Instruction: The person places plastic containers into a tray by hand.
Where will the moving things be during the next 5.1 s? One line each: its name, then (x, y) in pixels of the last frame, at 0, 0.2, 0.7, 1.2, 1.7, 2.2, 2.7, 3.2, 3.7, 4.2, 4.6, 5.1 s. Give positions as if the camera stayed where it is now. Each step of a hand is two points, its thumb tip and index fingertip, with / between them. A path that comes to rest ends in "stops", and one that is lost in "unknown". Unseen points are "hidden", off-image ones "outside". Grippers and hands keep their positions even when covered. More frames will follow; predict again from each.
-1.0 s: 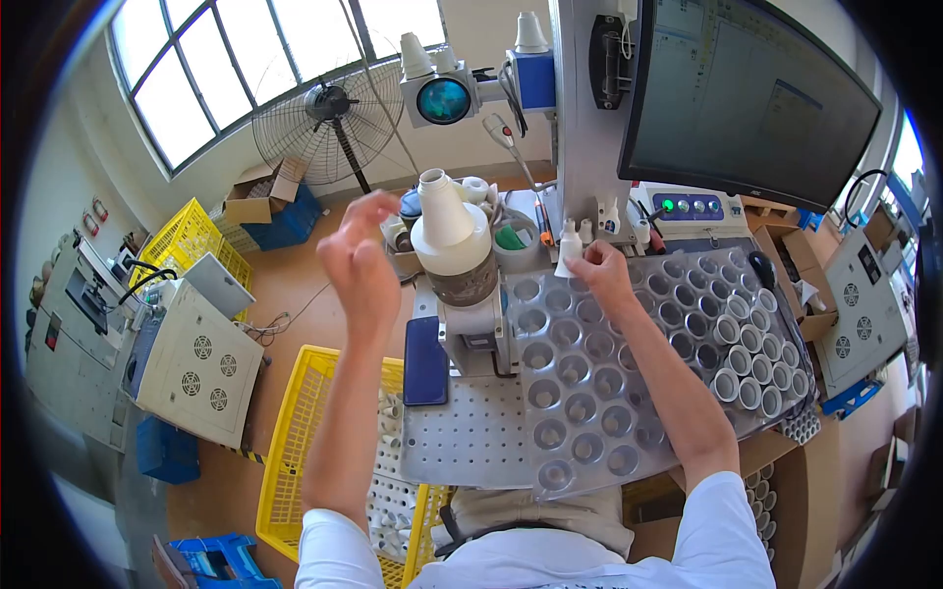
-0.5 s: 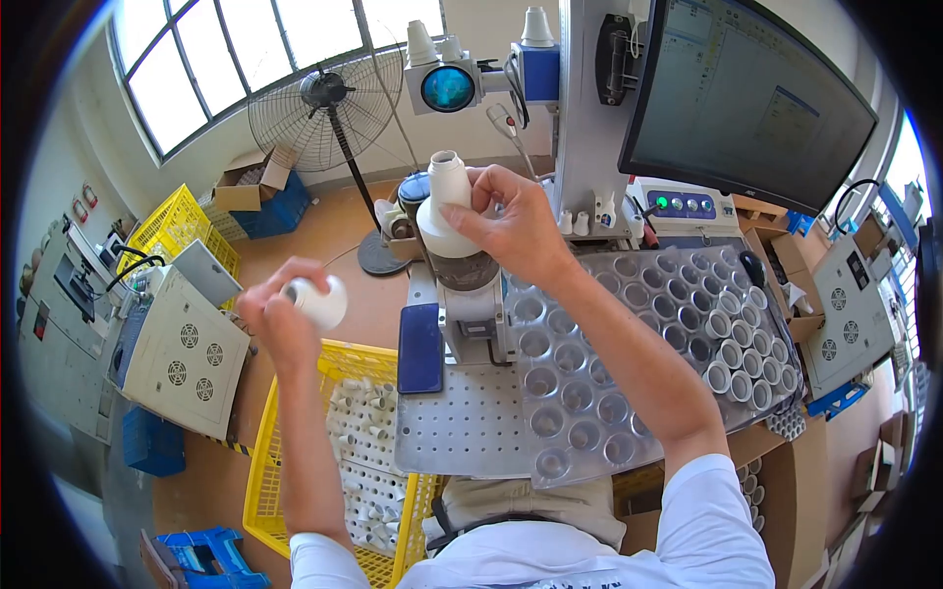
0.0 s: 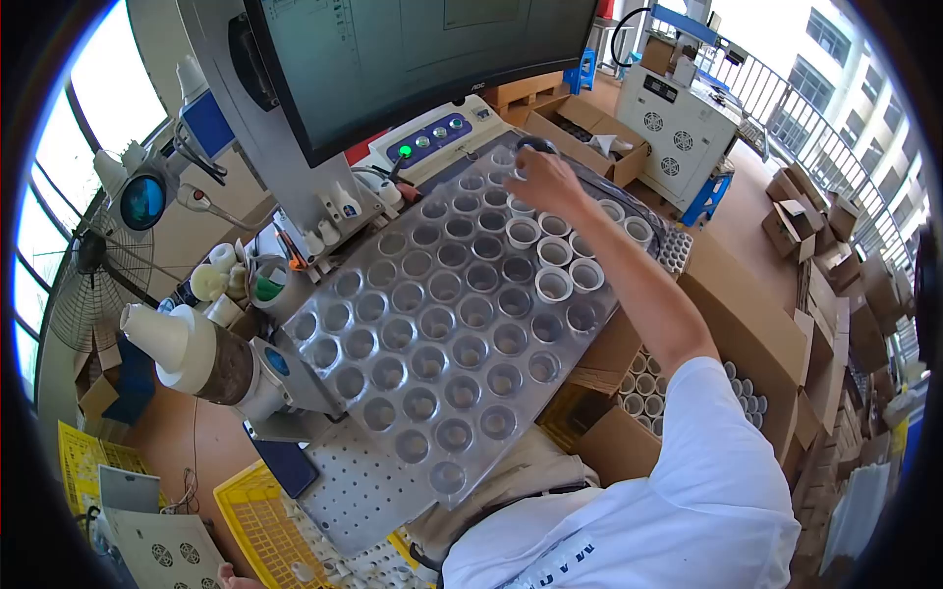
white conical plastic container: (156, 334) (156, 334) (156, 334) (156, 334) (156, 334) (156, 334) (156, 334) (164, 500) hidden hidden hidden hidden
white conical plastic container: (448, 228) (417, 243) (346, 282) (298, 320) (305, 314) (309, 312) (310, 286) (148, 337) (157, 334) stops
white conical plastic container: (549, 201) (549, 201) (549, 201) (549, 201) (549, 201) (549, 201) (549, 201) (549, 201) (490, 216) (420, 237) (356, 259) (330, 293)
left hand: (225, 565)/(225, 561) (247, 528)/(239, 511) (354, 451)/(354, 435) (345, 450)/(348, 438) (343, 452)/(346, 438) (342, 452)/(346, 440) (104, 367)/(111, 336) (147, 506)/(159, 492) (221, 546)/(222, 539) (341, 459)/(345, 446) stops
right hand: (507, 183)/(522, 170) (535, 182)/(553, 168) (365, 270)/(374, 234) (318, 327)/(328, 303) (321, 324)/(331, 302) (322, 324)/(333, 302) (314, 291)/(338, 281) (160, 365)/(177, 341) (522, 200)/(531, 177) (554, 208)/(549, 197) (370, 270)/(373, 243) (336, 310)/(348, 287)

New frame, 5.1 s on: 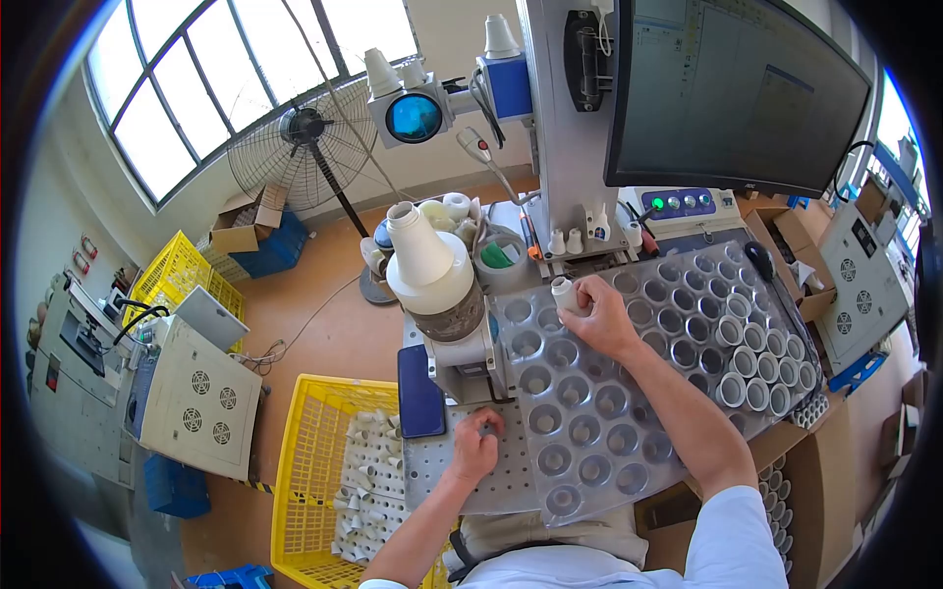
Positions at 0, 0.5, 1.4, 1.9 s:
white conical plastic container: (417, 244) (417, 244) (408, 247) (291, 454)
white conical plastic container: (566, 297) (548, 272) (490, 194) (414, 244)
left hand: (484, 439)/(495, 430) (483, 438)/(493, 429) (362, 223)/(387, 231) (276, 435)/(284, 435)

